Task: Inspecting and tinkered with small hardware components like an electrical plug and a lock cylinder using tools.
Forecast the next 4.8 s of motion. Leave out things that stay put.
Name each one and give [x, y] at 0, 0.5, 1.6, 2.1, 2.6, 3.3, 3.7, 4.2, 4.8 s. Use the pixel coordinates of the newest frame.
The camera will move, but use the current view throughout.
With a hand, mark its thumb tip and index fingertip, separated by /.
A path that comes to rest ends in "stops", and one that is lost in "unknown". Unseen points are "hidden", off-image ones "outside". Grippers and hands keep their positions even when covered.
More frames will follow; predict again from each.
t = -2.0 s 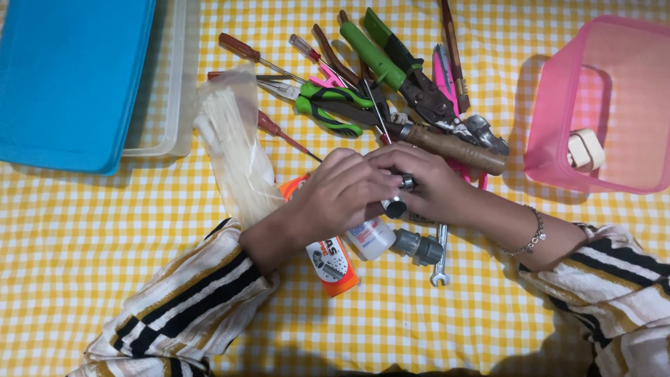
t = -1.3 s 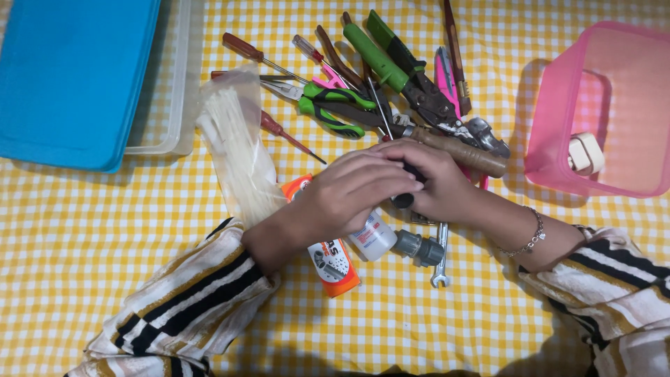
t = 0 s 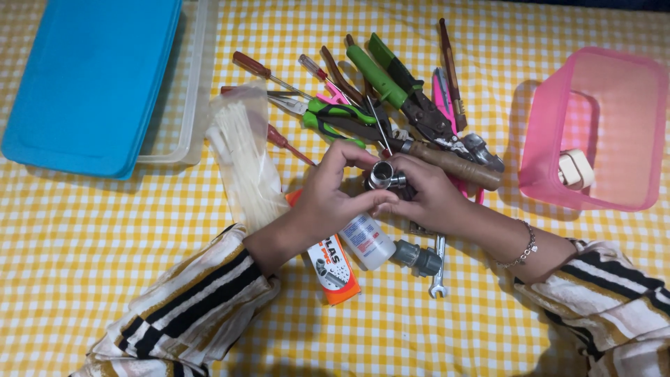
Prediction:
chrome T-shaped valve fitting: [385, 178] [376, 200] [383, 161] [384, 163] [391, 164] [386, 173] [393, 185] [398, 186] [398, 191]
left hand: [390, 198]/[369, 159] [383, 216]/[406, 192] [381, 174]/[386, 149] [386, 181]/[382, 148] [379, 172]/[398, 151] [392, 200]/[375, 163] [385, 197]/[396, 176] [376, 188]/[412, 172] [392, 205]/[398, 183]
right hand: [379, 208]/[380, 175] [388, 206]/[379, 177] [383, 188]/[380, 168] [377, 185]/[376, 158] [384, 188]/[390, 128] [379, 195]/[385, 137] [383, 195]/[384, 138] [403, 196]/[381, 136] [386, 201]/[379, 138]

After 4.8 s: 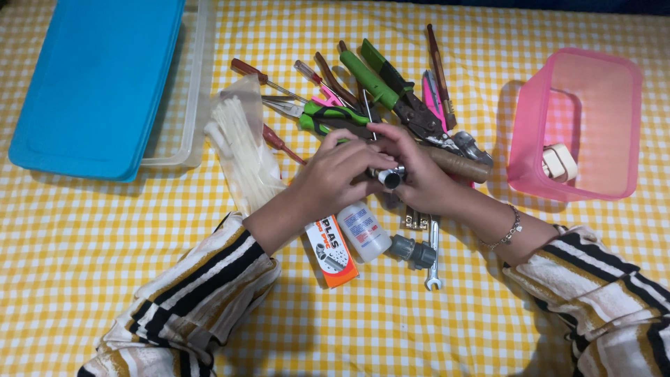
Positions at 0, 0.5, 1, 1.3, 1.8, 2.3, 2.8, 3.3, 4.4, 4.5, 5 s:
chrome T-shaped valve fitting: [389, 176] [381, 162] [378, 157] [376, 158] [379, 163] [377, 162] [386, 167] [385, 172] [389, 184] [390, 185] [388, 179]
left hand: [384, 189]/[388, 165] [384, 181]/[375, 149] [369, 167]/[380, 132] [370, 166]/[386, 137] [366, 168]/[382, 147] [382, 187]/[364, 151] [376, 176]/[385, 148] [361, 177]/[394, 156] [377, 196]/[379, 178] [377, 195]/[381, 178] [385, 195]/[385, 163]
right hand: [379, 189]/[370, 127] [372, 184]/[372, 129] [372, 182]/[372, 135] [375, 182]/[374, 126] [376, 182]/[377, 120] [372, 189]/[374, 127] [372, 188]/[375, 127] [387, 183]/[372, 126] [376, 191]/[381, 132] [375, 191]/[381, 133] [374, 195]/[392, 124]

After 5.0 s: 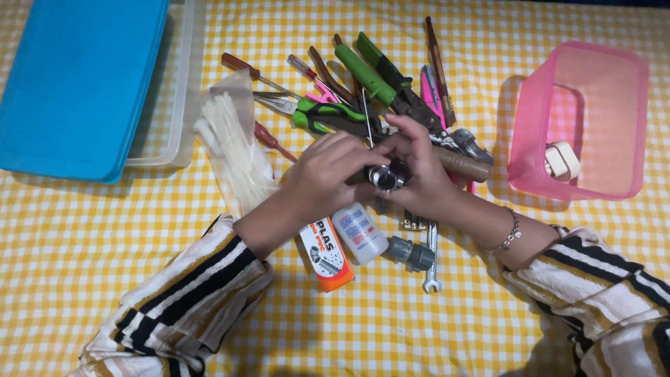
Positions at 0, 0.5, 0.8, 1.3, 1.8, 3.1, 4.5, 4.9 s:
left hand: [382, 193]/[382, 161] [377, 184]/[390, 152] [374, 174]/[388, 150] [375, 187]/[381, 154] [383, 187]/[377, 152] [377, 187]/[383, 157] [367, 181]/[390, 156] [386, 195]/[383, 161]
right hand: [371, 193]/[389, 121] [378, 181]/[382, 122] [382, 183]/[378, 122] [373, 193]/[381, 119] [370, 190]/[377, 122] [376, 189]/[375, 127] [387, 184]/[377, 117] [377, 190]/[370, 127]

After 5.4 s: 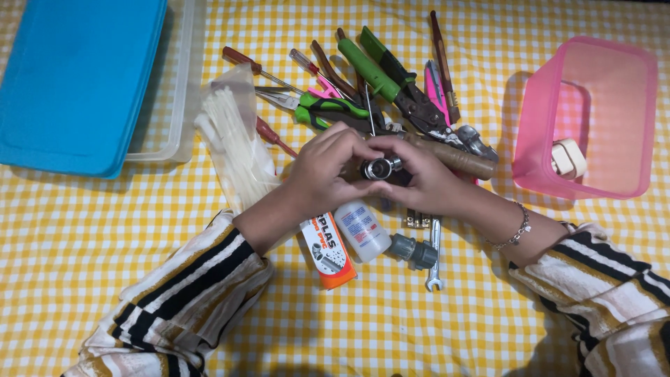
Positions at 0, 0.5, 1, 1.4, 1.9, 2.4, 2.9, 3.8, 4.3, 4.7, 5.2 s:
chrome T-shaped valve fitting: [382, 169] [382, 163] [381, 166] [385, 179] [380, 173] [374, 179] [372, 160] [382, 166] [381, 162] [385, 168] [381, 177]
left hand: [387, 191]/[370, 155] [374, 179]/[380, 145] [372, 176]/[385, 148] [385, 204]/[383, 168] [385, 210]/[371, 164] [388, 219]/[373, 166] [381, 187]/[358, 143] [378, 181]/[382, 151] [371, 174]/[388, 144] [370, 177]/[380, 152] [384, 202]/[371, 167]
right hand: [372, 192]/[364, 144] [375, 185]/[368, 155] [379, 184]/[368, 156] [379, 196]/[363, 159] [369, 203]/[368, 165] [371, 206]/[369, 169] [368, 201]/[370, 164] [378, 194]/[361, 151] [374, 189]/[366, 164] [372, 195]/[361, 155] [371, 202]/[369, 165]

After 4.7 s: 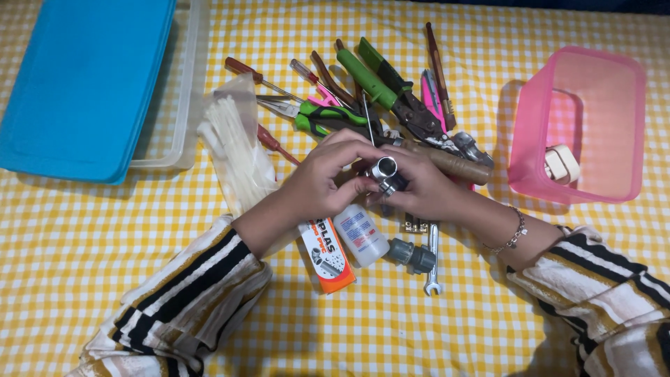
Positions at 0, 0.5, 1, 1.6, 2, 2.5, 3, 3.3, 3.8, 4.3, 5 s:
left hand: [371, 182]/[380, 157] [384, 207]/[371, 172] [392, 207]/[369, 164] [377, 185]/[387, 160] [379, 185]/[393, 155] [380, 194]/[362, 164] [383, 194]/[360, 162] [381, 190]/[376, 156] [375, 176]/[390, 138] [378, 198]/[372, 168] [384, 201]/[379, 168]
right hand: [372, 200]/[361, 160] [372, 207]/[369, 170] [370, 208]/[371, 170] [371, 201]/[367, 168] [376, 197]/[364, 152] [370, 197]/[374, 167] [369, 203]/[378, 173] [369, 201]/[370, 173] [376, 190]/[364, 176] [370, 198]/[360, 166] [371, 202]/[370, 166]

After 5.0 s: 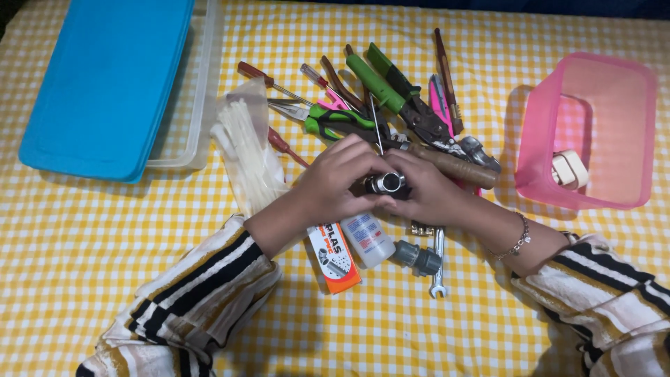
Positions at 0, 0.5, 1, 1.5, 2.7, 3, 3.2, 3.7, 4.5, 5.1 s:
chrome T-shaped valve fitting: [387, 183] [385, 172] [384, 179] [392, 174] [371, 170] [381, 165] [380, 163] [388, 169] [383, 170] [384, 157]
left hand: [392, 204]/[387, 172] [386, 198]/[393, 152] [383, 195]/[400, 158] [388, 190]/[398, 151] [392, 195]/[362, 150] [387, 184]/[385, 142] [384, 176]/[390, 127] [385, 180]/[403, 152] [390, 192]/[370, 156] [385, 171]/[377, 107]
right hand: [379, 205]/[378, 169] [377, 204]/[372, 162] [387, 207]/[397, 194] [382, 208]/[380, 186] [374, 216]/[374, 175] [379, 202]/[379, 172] [381, 198]/[377, 177] [391, 194]/[382, 186] [378, 209]/[388, 178] [405, 174]/[416, 133]

